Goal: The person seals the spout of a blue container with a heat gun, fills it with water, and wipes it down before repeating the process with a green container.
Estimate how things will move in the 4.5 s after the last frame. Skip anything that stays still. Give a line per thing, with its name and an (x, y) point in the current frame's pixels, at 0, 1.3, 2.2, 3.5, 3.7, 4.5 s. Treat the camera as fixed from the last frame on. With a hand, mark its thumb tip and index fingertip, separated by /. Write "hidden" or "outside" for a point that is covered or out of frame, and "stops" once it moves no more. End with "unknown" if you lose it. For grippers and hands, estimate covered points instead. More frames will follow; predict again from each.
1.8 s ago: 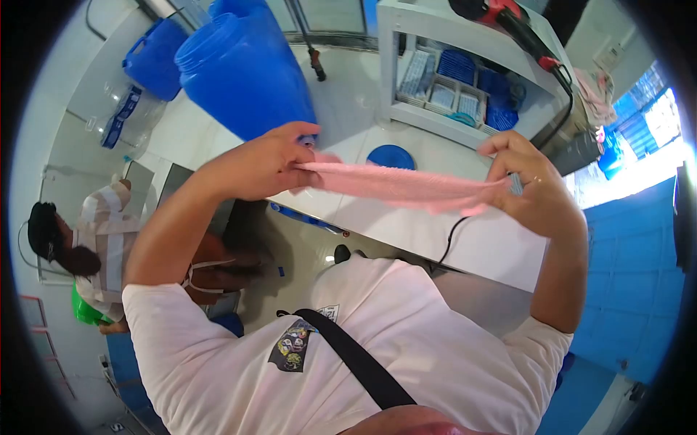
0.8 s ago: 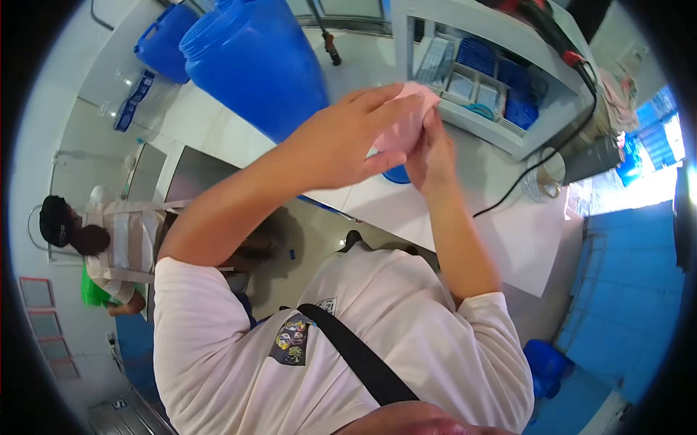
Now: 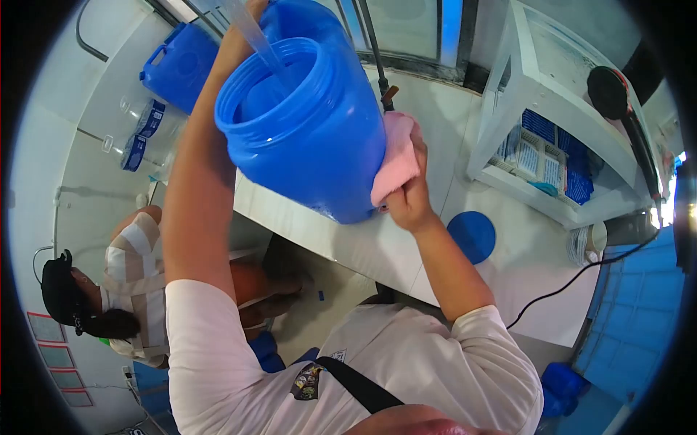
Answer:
pink cloth: (397, 158) (386, 100) (344, 87) hidden (365, 164) (392, 138)
right hand: (384, 177)/(400, 135) (383, 98)/(367, 94) (362, 110)/(339, 68) unknown

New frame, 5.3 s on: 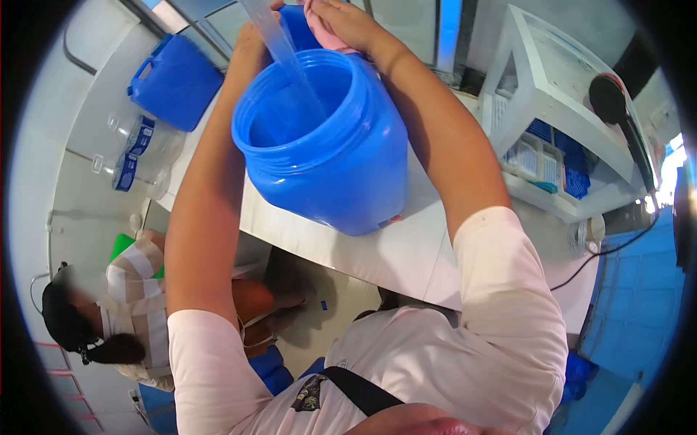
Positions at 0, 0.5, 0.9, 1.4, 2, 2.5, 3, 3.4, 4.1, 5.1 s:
pink cloth: (323, 30) (408, 198) (400, 202) (393, 205) (310, 295) (246, 238) (266, 141) (245, 116) (272, 140) (288, 185)
left hand: (282, 22)/(280, 6) (307, 37)/(300, 16) (332, 36)/(321, 11) (279, 42)/(267, 17) (272, 234)/(290, 222) (254, 246)/(248, 214) (276, 148)/(294, 141) (230, 138)/(240, 98) (258, 120)/(272, 95) (315, 138)/(321, 129)
right hand: (320, 6)/(306, 5) (407, 172)/(385, 181) (392, 85)/(367, 106) (385, 199)/(389, 180) (314, 290)/(295, 272) (405, 149)/(415, 110) (398, 157)/(388, 88) (402, 159)/(389, 89) (417, 157)/(401, 93) (407, 161)/(397, 93)

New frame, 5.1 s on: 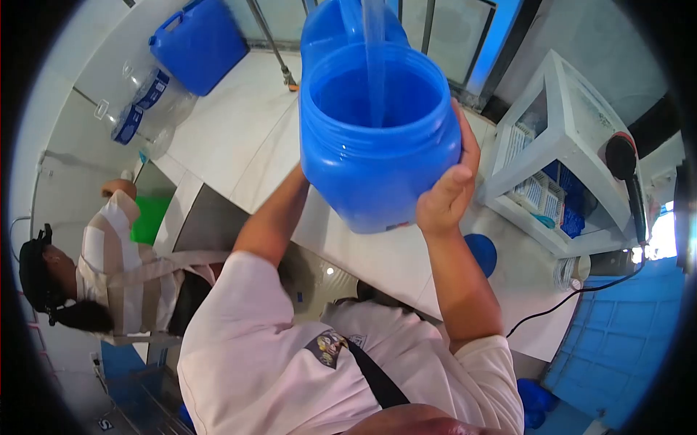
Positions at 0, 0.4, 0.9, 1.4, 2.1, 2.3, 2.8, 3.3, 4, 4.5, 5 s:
pink cloth: (326, 170) (336, 200) (315, 211) (468, 280) (354, 178) (365, 223) (435, 144) (451, 109) (435, 181) (441, 97) (450, 190)
left hand: (341, 129)/(346, 121) (311, 167)/(288, 134) (326, 165)/(333, 149) (475, 288)/(472, 239) (280, 54)/(333, 57) (278, 55)/(335, 56) (269, 56)/(322, 62) (264, 60)/(327, 63) stops
right hand: (467, 176)/(459, 110) (467, 176)/(458, 112) (451, 182)/(453, 125) (458, 262)/(447, 233) (348, 226)/(347, 196) (381, 238)/(367, 229) (420, 129)/(410, 118) (423, 94)/(414, 75) (428, 152)/(417, 148) (432, 77)/(418, 79) (440, 174)/(430, 145)

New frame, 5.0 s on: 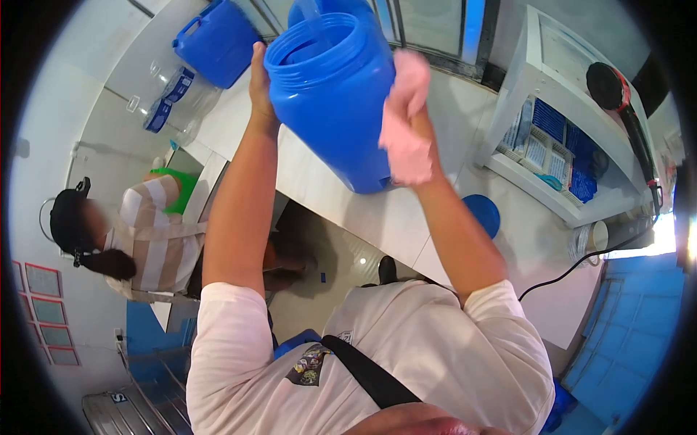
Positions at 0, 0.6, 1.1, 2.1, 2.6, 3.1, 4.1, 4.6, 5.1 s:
pink cloth: (405, 122) (377, 127) (365, 181) (367, 18) (407, 125) hidden hidden (384, 119) (398, 127)
right hand: (386, 104)/(384, 88) (367, 155)/(352, 137) (387, 196)/(370, 190) (374, 22)/(367, 6) (415, 124)/(403, 101) outside (344, 68)/(339, 29) (374, 158)/(344, 145) (387, 141)/(370, 125)

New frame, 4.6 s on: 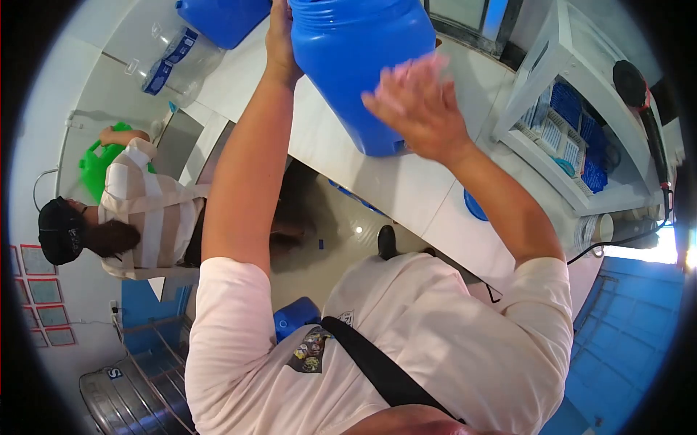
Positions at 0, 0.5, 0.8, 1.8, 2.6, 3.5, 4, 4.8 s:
pink cloth: (412, 76) (427, 86) (538, 186) (616, 345) (590, 336) (493, 189) (497, 170) (549, 165)
round blue lid: (476, 203) (476, 203) (476, 203) (476, 203) (476, 203) (470, 203) (461, 152) (500, 175)
left hand: (267, 0)/outside outside outside (280, 10)/(294, 2) (484, 229)/(478, 178) (464, 163)/(496, 180) (438, 117)/(493, 132) (485, 128)/(533, 137)
right hand: (397, 116)/(367, 99) (413, 99)/(398, 80) outside (614, 340)/(613, 340) (585, 338)/(594, 330) (493, 193)/(504, 174) (495, 191)/(482, 172) (547, 194)/(545, 174)

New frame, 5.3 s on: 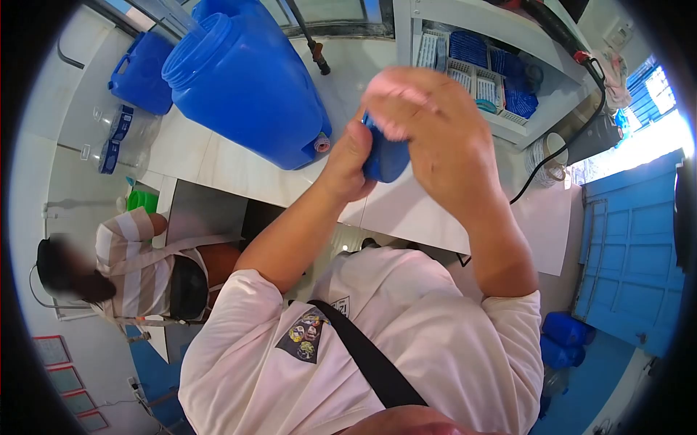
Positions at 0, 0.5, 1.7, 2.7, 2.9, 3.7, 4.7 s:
pink cloth: (392, 103) (364, 139) (363, 96) (421, 117) (405, 102) (337, 150) (363, 133)
round blue lid: (384, 150) (349, 107) (358, 130) (360, 120) (386, 151) (339, 102) (343, 109)
left hand: (337, 114)/(398, 92) (269, 92)/(348, 54) (274, 95)/(352, 53) (277, 118)/(347, 54) (376, 159)/(393, 94) (260, 103)/(344, 55) (283, 92)/(352, 52)
right hand: (411, 121)/(380, 103) (380, 161)/(358, 150) (371, 136)/(343, 123) (415, 118)/(421, 98) (415, 107)/(404, 89) (352, 175)/(325, 162) (377, 155)/(361, 141)

